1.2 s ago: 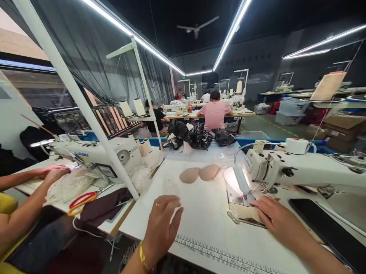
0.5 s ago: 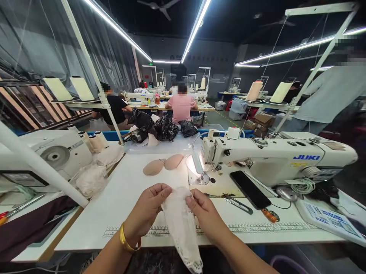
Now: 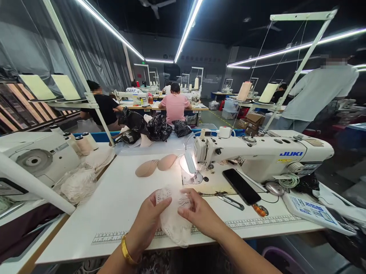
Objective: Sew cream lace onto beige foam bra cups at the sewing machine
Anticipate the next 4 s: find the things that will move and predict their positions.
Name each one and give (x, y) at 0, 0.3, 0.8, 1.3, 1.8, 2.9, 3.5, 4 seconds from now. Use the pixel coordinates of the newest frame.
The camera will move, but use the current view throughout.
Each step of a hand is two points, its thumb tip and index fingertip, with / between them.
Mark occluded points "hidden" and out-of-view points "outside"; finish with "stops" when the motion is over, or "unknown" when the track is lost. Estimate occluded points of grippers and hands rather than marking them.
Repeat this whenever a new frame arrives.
cream lace piece: (174, 217) (170, 215) (168, 210) (168, 211) (176, 218) (172, 172) stops
beige foam bra cup: (167, 162) (167, 162) (169, 161) (171, 160) (168, 212) (184, 177) (188, 180) (188, 179)
left hand: (172, 195)/(173, 191) (167, 194)/(160, 204) (169, 163)/(170, 163) (173, 162)/(170, 160) (175, 199)/(173, 201) (182, 189)/(184, 195) (187, 186)/(187, 192) (190, 186)/(189, 192)
right hand: (181, 202)/(182, 196) (186, 191)/(185, 201) (184, 186)/(187, 195) (185, 186)/(187, 195) (192, 185)/(186, 193) (198, 187)/(191, 191) (203, 187)/(195, 190) (203, 188)/(196, 191)

